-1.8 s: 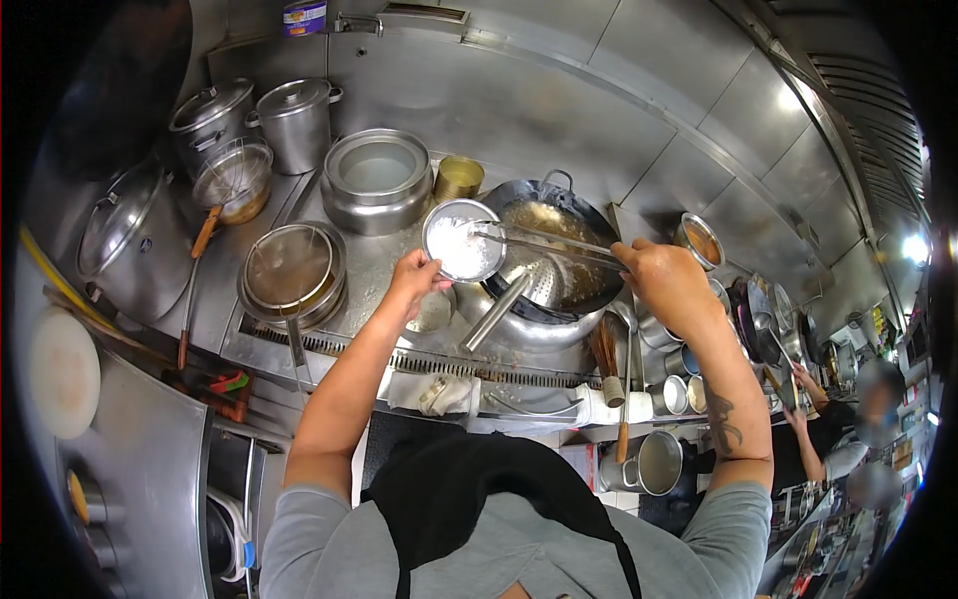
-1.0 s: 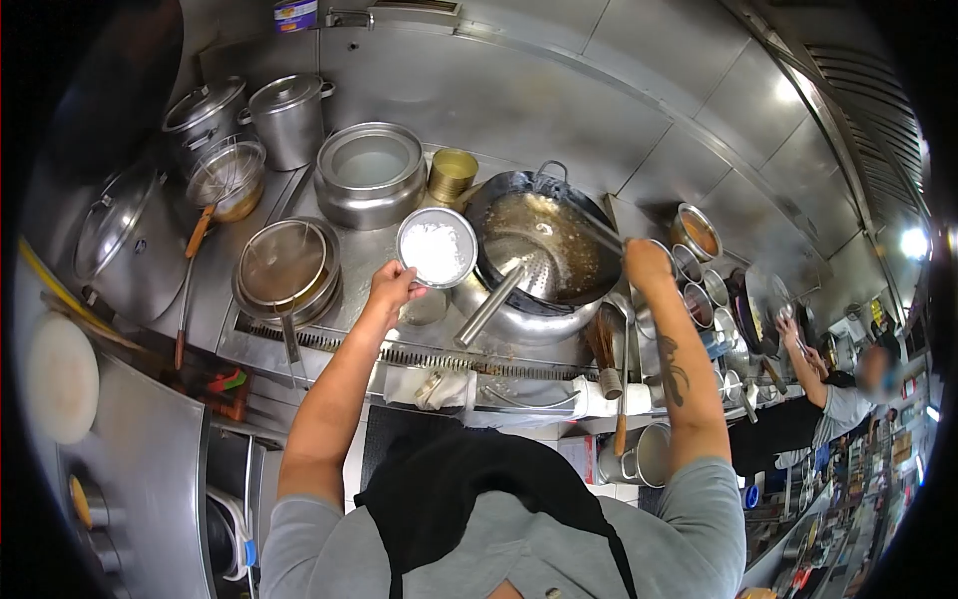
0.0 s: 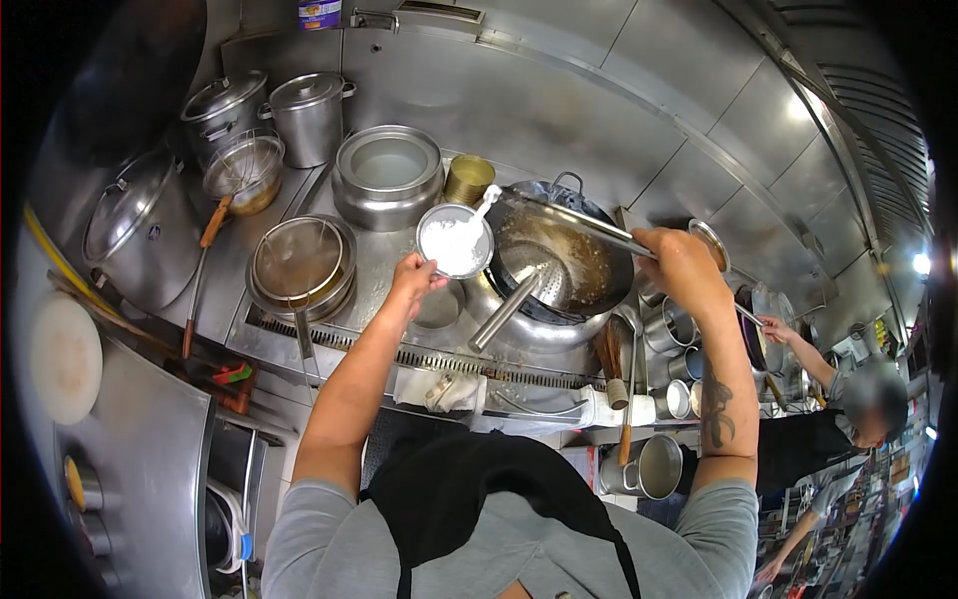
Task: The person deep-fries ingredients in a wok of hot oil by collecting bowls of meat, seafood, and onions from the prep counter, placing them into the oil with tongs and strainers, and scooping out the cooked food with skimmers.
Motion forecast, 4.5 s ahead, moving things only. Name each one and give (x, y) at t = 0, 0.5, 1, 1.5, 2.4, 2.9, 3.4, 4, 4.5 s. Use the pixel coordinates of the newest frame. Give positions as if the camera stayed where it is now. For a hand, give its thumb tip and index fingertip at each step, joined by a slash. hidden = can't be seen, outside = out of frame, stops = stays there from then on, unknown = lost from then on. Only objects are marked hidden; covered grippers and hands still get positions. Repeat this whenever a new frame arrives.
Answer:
small steel bowl of white flour: (454, 241) (457, 231) (400, 241) (402, 244) (410, 250) (423, 272) (356, 330) (213, 598) hidden
long metal tongs: (578, 220) (590, 231) (567, 236) (550, 249) (596, 220) (662, 371) hidden hidden hidden
white flour-coated food piece: (486, 201) (488, 224) (489, 241) (489, 241) hidden hidden hidden hidden hidden
left hand: (436, 261)/(433, 265) (441, 250)/(439, 254) (384, 264)/(381, 267) (385, 269)/(384, 273) (392, 275)/(388, 280) (403, 300)/(402, 298) (346, 374)/(348, 377) outside (218, 562)/(223, 547)
right hand: (648, 260)/(640, 236) (626, 259)/(629, 248) (615, 268)/(616, 256) (593, 273)/(598, 264) (624, 253)/(628, 249) (669, 403)/(676, 403) (619, 402)/(628, 398) (433, 442)/(439, 425) (533, 385)/(539, 362)

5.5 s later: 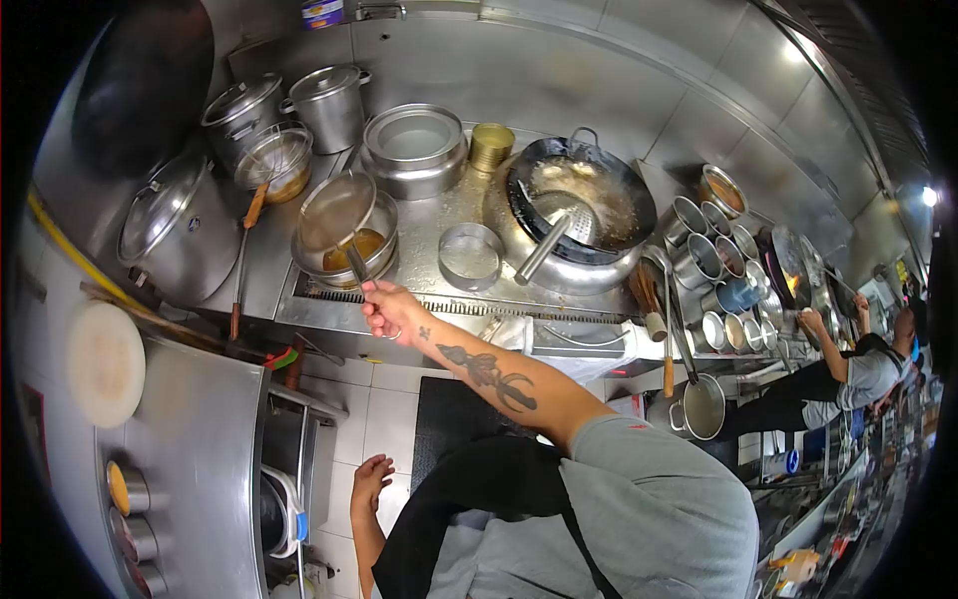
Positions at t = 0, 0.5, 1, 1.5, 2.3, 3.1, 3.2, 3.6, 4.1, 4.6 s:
round fine-mesh strainer with metal handle: (337, 211) (541, 119) (616, 196) (579, 197) (633, 205) (603, 222) (604, 222) (615, 220) (618, 214) (632, 200)
perforated steel skimmer: (566, 220) (566, 220) (575, 218) (583, 224) (595, 182) (597, 175) (602, 173) (615, 165) (606, 161) (567, 143)
batch of browned meat pieces: hidden hidden hidden hidden hidden (575, 216) (579, 214) (597, 210) (608, 212) (624, 199)
left hand: (388, 463)/(386, 457) (432, 406)/(423, 395) (537, 271)/(541, 255) (550, 273)/(550, 261) (562, 241)/(552, 246) (576, 248)/(568, 251) (582, 249)/(573, 251) (599, 244)/(591, 246) (598, 239)/(592, 243) (584, 229)/(581, 231)
right hand: (365, 294)/(362, 288) (664, 235)/(652, 227) (723, 256)/(718, 255) (691, 233)/(685, 231) (696, 269)/(690, 272) (667, 289)/(660, 287) (667, 289)/(660, 289) (672, 298)/(665, 295) (675, 301)/(668, 298) (687, 293)/(682, 288)

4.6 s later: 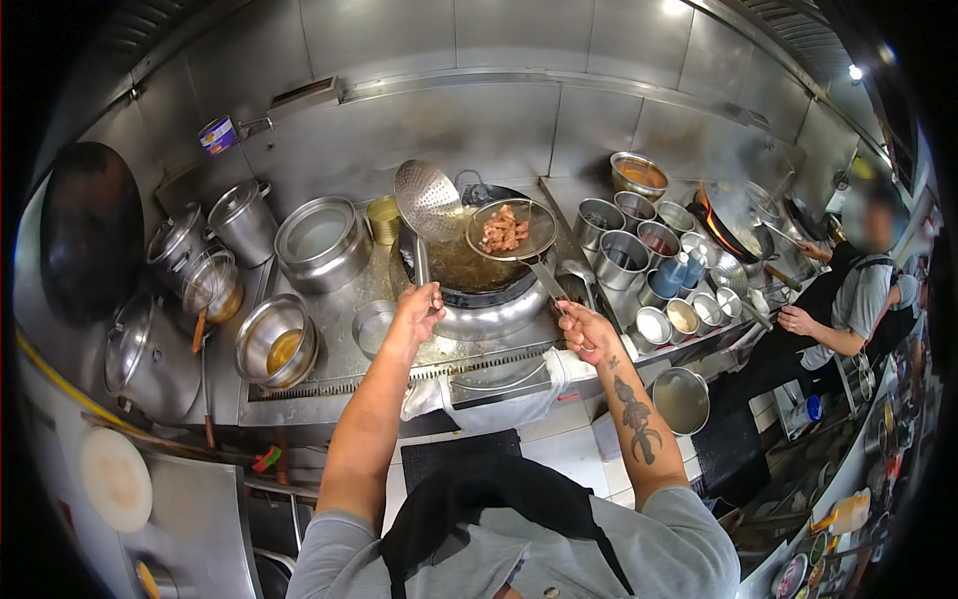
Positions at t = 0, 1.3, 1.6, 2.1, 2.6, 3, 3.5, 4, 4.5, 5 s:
round fine-mesh strainer with metal handle: (510, 229) (524, 187) (513, 210) (491, 209) (513, 211) (463, 227) (445, 216) (519, 200) (534, 223) (524, 232)
perforated steel skimmer: (428, 199) (405, 245) (359, 290) (378, 323) stops
batch of browned meat pieces: (503, 231) (404, 256) (359, 302) (378, 332) stops
left hand: (436, 285)/(434, 287) (391, 331)/(402, 330) (351, 373)/(360, 372) (371, 396)/(380, 396) (359, 426)/(379, 434) (355, 502)/(366, 509) (371, 513)/(369, 519) (482, 467)/(474, 472) (583, 409)/(577, 384) unknown
right hand: (571, 308)/(564, 306) (569, 276)/(562, 277) (555, 282)/(550, 291) (552, 286)/(546, 287) (550, 272)/(545, 278) (502, 278)/(499, 278) (497, 278)/(493, 281) (567, 267)/(562, 271) (585, 283)/(576, 288) (595, 287)/(584, 288)

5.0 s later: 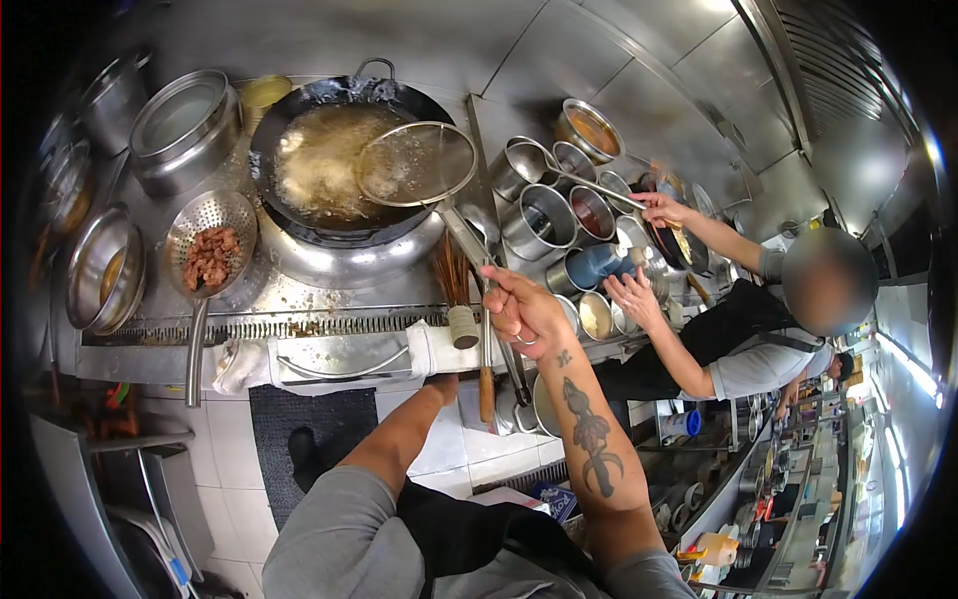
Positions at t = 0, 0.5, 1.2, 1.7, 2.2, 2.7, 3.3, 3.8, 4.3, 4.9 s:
round fine-mesh strainer with metal handle: (416, 163) (464, 115) (376, 123) (338, 129) (309, 136) (273, 127) (229, 96) (108, 210) (99, 255) (99, 255)
right hand: (504, 279)/(485, 274) (504, 243)/(491, 239) (379, 218)/(371, 216) (328, 218)/(324, 217) (332, 265)/(322, 264) (306, 259)/(294, 260) (191, 214)/(198, 215) (102, 355)/(104, 353) (137, 417)/(134, 388) (338, 560)/(345, 542)

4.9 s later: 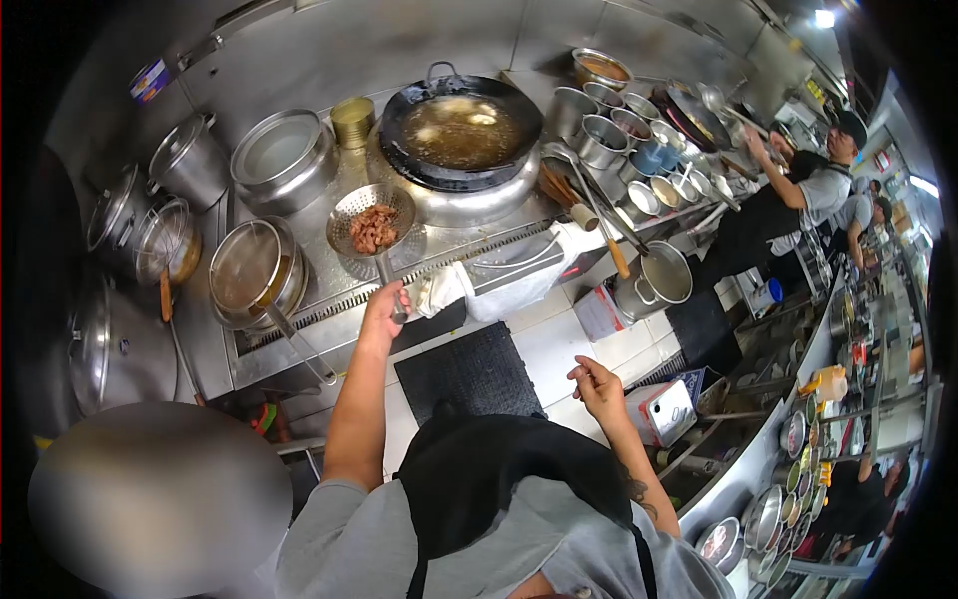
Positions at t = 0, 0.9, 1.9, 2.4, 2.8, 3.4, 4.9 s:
round fine-mesh strainer with metal handle: (245, 265) (245, 265) (245, 265) (245, 265) (245, 265) (246, 267) (511, 111)
perforated steel skimmer: (371, 222) (757, 404) (807, 497) (792, 341) (549, 116) (295, 142) (352, 108)
batch of browned meat pieces: (373, 229) (768, 430) (765, 522) (765, 522) hidden hidden hidden
left hand: (400, 281)/(399, 287) (717, 474)/(716, 472) (764, 519)/(761, 514) (763, 407)/(760, 408) (556, 231)/(551, 235) (299, 219)/(302, 225) (373, 178)/(373, 184)
right hand: (578, 373)/(576, 361) (661, 538)/(665, 527) (661, 580)/(666, 575) (659, 509)/(661, 501) (594, 382)/(594, 366) (298, 347)/(301, 360) (596, 159)/(590, 162)

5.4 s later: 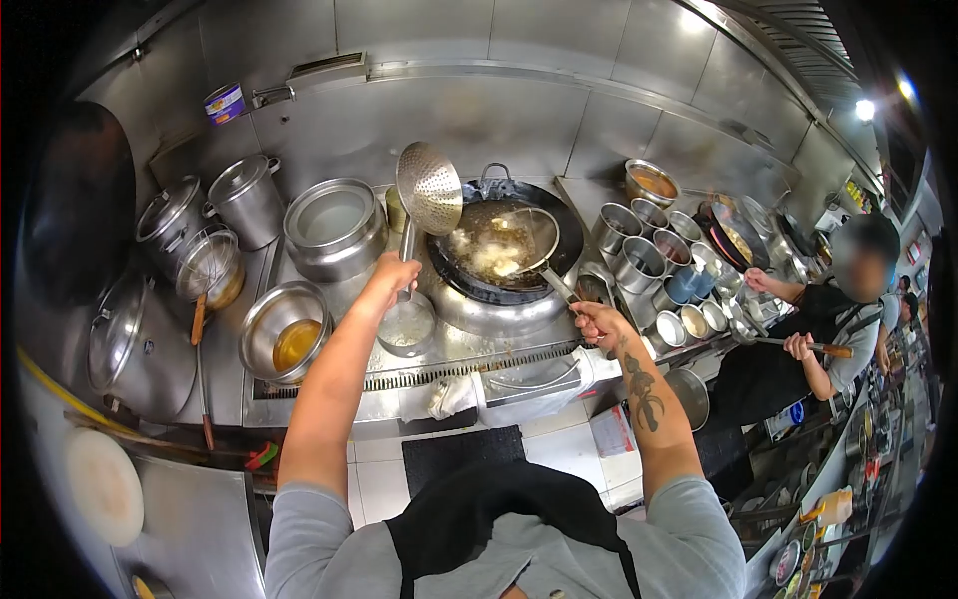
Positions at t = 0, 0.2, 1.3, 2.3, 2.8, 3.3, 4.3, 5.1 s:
long metal tongs: (637, 344) (637, 344) (637, 344) (637, 344) (637, 344) (635, 331) (647, 321) (685, 393)
round fine-mesh strainer with metal handle: (519, 241) (515, 237) (571, 205) (424, 234) (396, 312) (399, 314) (408, 293) (407, 309)
perforated steel skimmer: (428, 189) (443, 181) (497, 234) (500, 267) stops
left hand: (418, 265)/(415, 267) (421, 254)/(416, 254) (440, 290)/(440, 271) (416, 368)/(424, 365) (414, 409)/(424, 411) (403, 440)/(407, 440) (396, 417)/(405, 422) (364, 427)/(392, 433)
right hand: (582, 306)/(577, 309) (580, 308)/(572, 311) (611, 307)/(604, 309) (480, 341)/(469, 338) (466, 438)/(460, 428) (643, 370)/(651, 365) (651, 363)/(650, 375) (660, 438)/(659, 436)

